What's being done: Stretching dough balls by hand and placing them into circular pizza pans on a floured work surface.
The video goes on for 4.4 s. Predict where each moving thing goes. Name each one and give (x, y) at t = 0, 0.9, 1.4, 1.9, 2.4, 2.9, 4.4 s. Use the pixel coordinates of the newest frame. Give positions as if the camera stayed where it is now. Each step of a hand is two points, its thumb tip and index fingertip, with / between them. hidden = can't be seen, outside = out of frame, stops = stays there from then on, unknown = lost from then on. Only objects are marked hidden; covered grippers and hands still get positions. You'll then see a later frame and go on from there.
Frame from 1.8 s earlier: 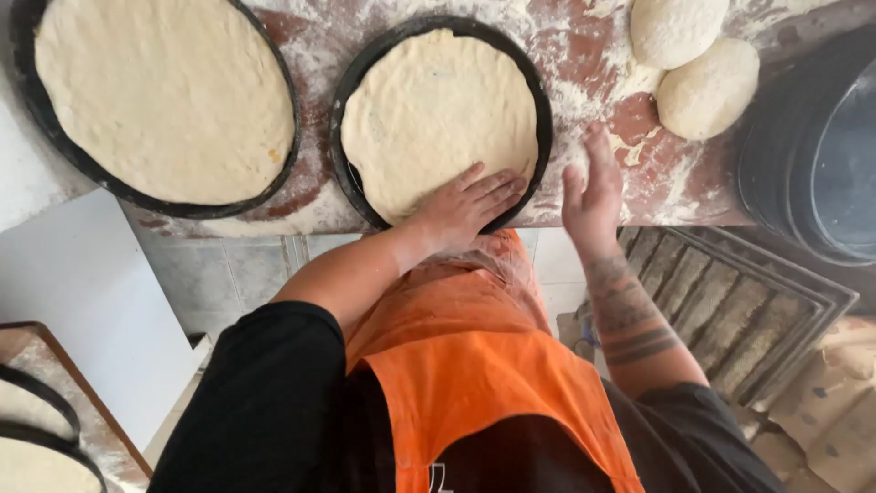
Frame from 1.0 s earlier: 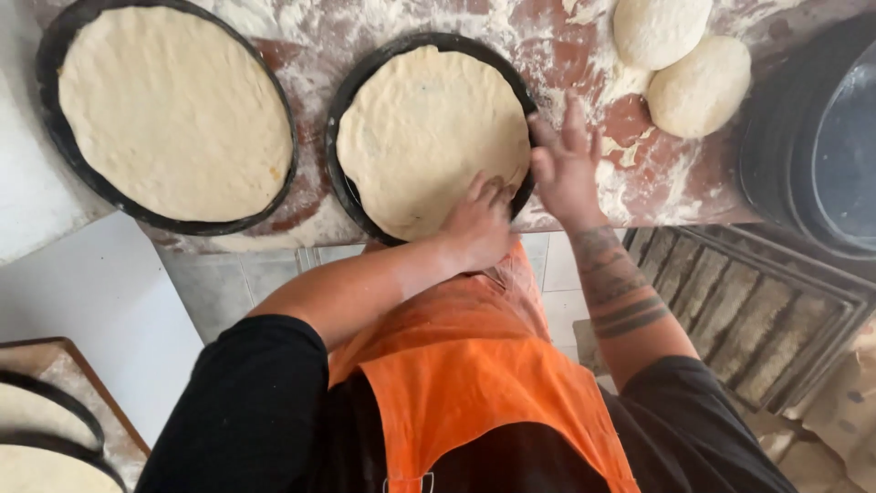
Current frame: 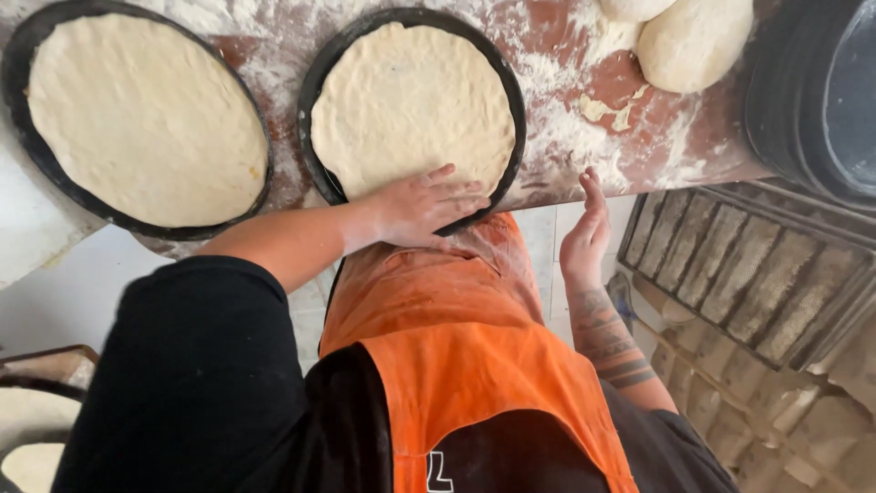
black pizza pan lined with dough: (412, 120) (401, 128) (381, 129) (382, 134) (378, 135) (387, 132) (403, 150)
left hand: (452, 254)/(482, 205) (422, 259)/(423, 207) (305, 249)/(276, 222) (333, 192)/(305, 153) (359, 155)/(316, 106) (373, 129)/(346, 76) (349, 246)/(327, 225)
right hand: (603, 209)/(584, 174) (439, 220)/(444, 185) (322, 253)/(314, 192) (318, 176)/(306, 122) (314, 157)/(307, 95) (357, 107)/(366, 57) (483, 193)/(489, 193)

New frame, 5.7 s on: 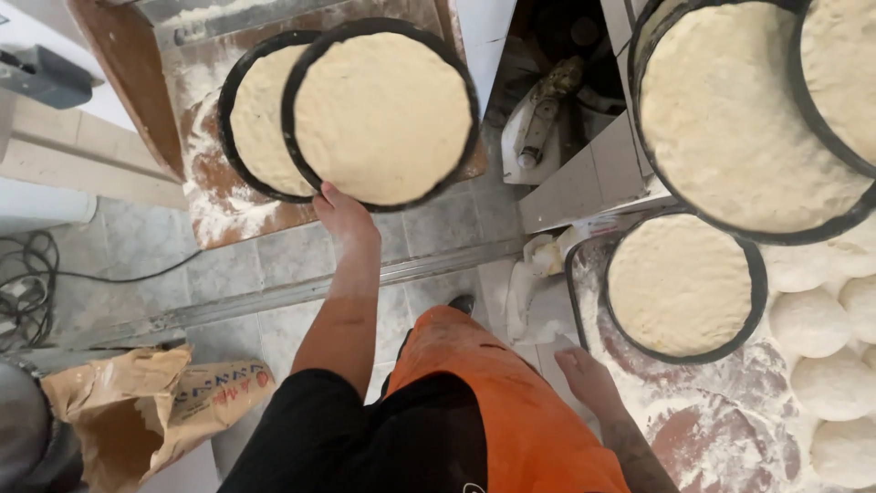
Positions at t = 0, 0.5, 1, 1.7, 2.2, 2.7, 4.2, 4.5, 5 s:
black pizza pan lined with dough: (381, 115) (366, 57) (389, 67) hidden hidden (532, 258) stops
round black pizza pan: hidden hidden hidden outside outside outside (705, 431) (727, 451) (750, 470)
left hand: (323, 186)/(334, 188) (354, 139)/(351, 144) (366, 180)/(361, 187) unknown
right hand: (559, 354)/(560, 358) (562, 414)/(564, 404) (575, 417)/(571, 416) outside outside outside outside outside outside

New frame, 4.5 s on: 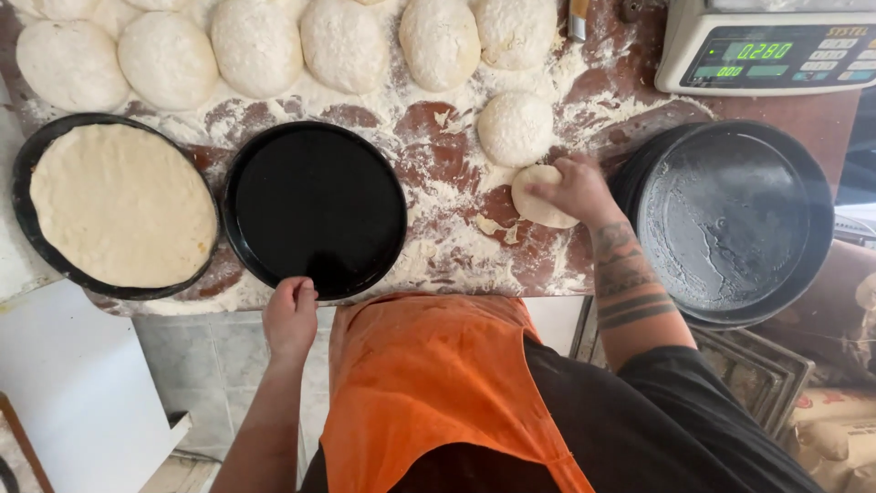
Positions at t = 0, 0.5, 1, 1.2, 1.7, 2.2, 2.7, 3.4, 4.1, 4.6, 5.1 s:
piece of pizza dough: (545, 196) (555, 225) (521, 213) (541, 185) (501, 187) (471, 197) (352, 265) (267, 308) (356, 290) (472, 237) (467, 220)
left hand: (306, 281)/(308, 281) (433, 222)/(439, 212) (525, 199)/(519, 179) (563, 218)/(557, 190) (473, 133)/(512, 109) (497, 184)/(497, 134) (296, 252)/(330, 189) (197, 291)/(252, 243) (294, 265)/(364, 232) (465, 234)/(448, 197) (485, 230)/(483, 190)
right hand: (527, 191)/(552, 178) (558, 229)/(571, 201) (583, 200)/(552, 188) (595, 186)/(547, 176) (583, 192)/(522, 137) (513, 240)/(490, 151) (442, 295)/(429, 281) (453, 241)/(471, 204) (550, 203)/(544, 193) (482, 239)/(485, 226) (472, 232)/(477, 191)

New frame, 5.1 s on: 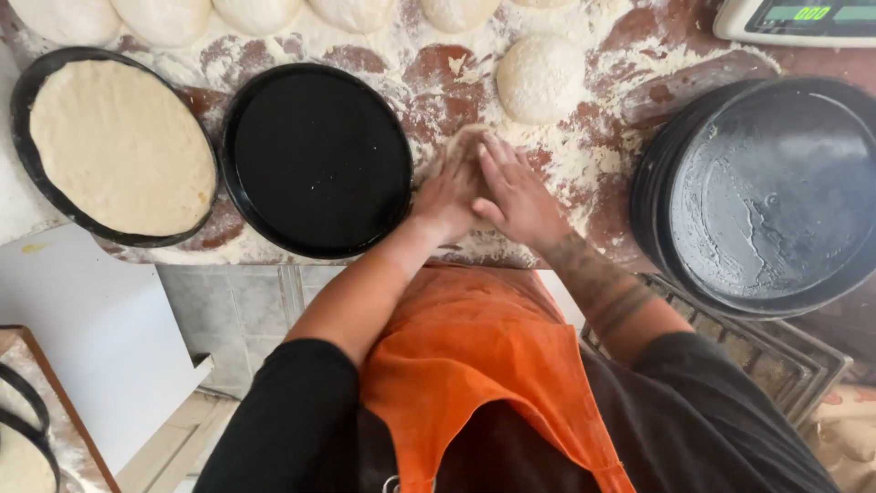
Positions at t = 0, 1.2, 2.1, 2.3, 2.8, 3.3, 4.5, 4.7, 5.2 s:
left hand: (491, 190)/(491, 146) (309, 282)/(305, 262) (310, 254)/(301, 231) (330, 241)/(322, 217) (463, 183)/(452, 142) (476, 209)/(464, 190) (462, 220)/(455, 166) (456, 250)/(453, 194) (445, 252)/(449, 230)
right hand: (476, 192)/(485, 146) (413, 173)/(433, 129) (429, 245)/(428, 199) (419, 252)/(416, 206) (512, 175)/(524, 163) (489, 205)/(497, 195) (462, 205)/(475, 151) (469, 220)/(480, 171) (479, 258)/(479, 218)

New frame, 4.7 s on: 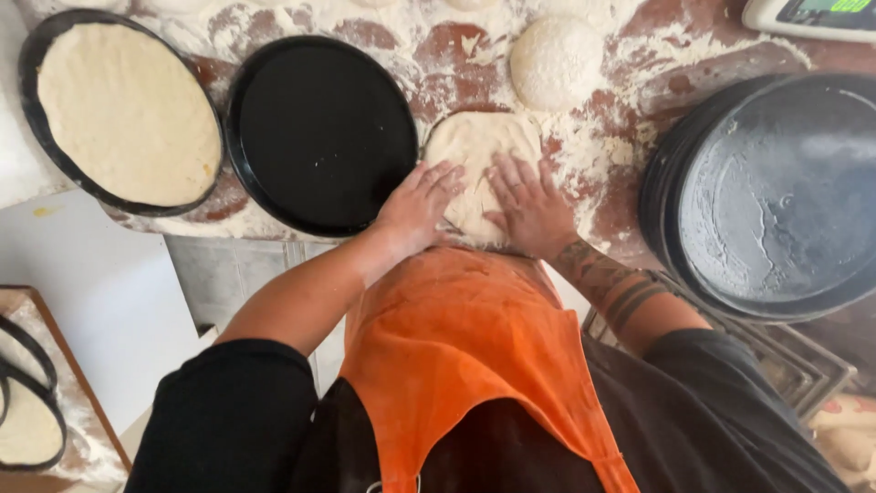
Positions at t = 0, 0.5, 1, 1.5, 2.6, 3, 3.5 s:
piece of pizza dough: (480, 175) (479, 174) (489, 174) (507, 221) (433, 161) (426, 176) (446, 160)
left hand: (461, 235)/(461, 178) (450, 237)/(455, 215) (462, 138)/(473, 106) (502, 274)/(497, 263) (415, 157)/(447, 103) (417, 99)/(482, 99) (486, 150)/(481, 95)
right hand: (476, 205)/(490, 155) (484, 244)/(486, 204) (521, 183)/(517, 184) (482, 181)/(463, 180) (486, 197)/(495, 150) (447, 195)/(463, 138) (522, 206)/(525, 98)

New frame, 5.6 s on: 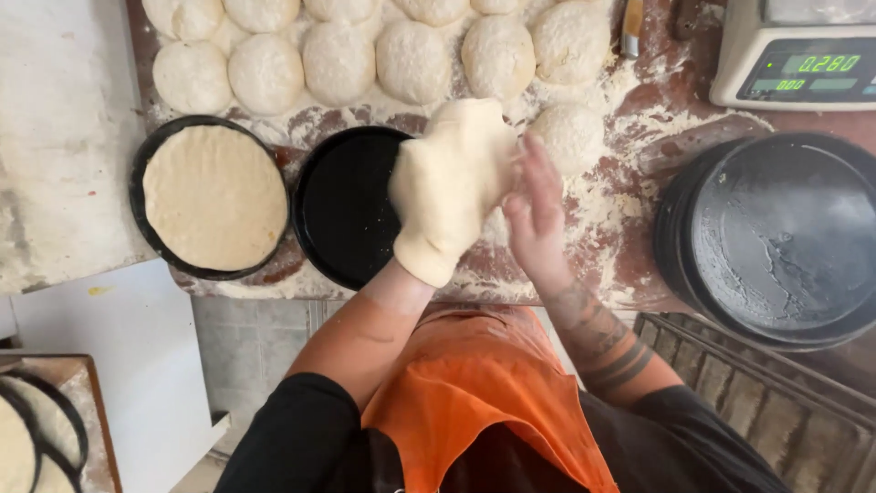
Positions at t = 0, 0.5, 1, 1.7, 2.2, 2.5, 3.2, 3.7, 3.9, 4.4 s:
piece of pizza dough: (452, 185) (419, 204) (408, 239) (321, 255) (362, 213) (355, 214) (354, 206) (349, 203) stops
left hand: (446, 159)/(471, 157) (377, 194)/(414, 174) (377, 184)/(402, 196) (274, 260)/(277, 247) (333, 248)/(330, 242) (321, 262)/(317, 252) (364, 210)/(338, 178) (347, 196)/(324, 169) (349, 197)/(326, 165) (347, 217)/(321, 182)
right hand: (517, 209)/(499, 179) (418, 241)/(408, 216) (504, 195)/(452, 193) (436, 216)/(415, 217) (417, 243)/(430, 243) (429, 255)/(435, 247) (357, 208)/(367, 161) (335, 200)/(349, 157) (325, 200)/(329, 162) (353, 203)/(365, 156)

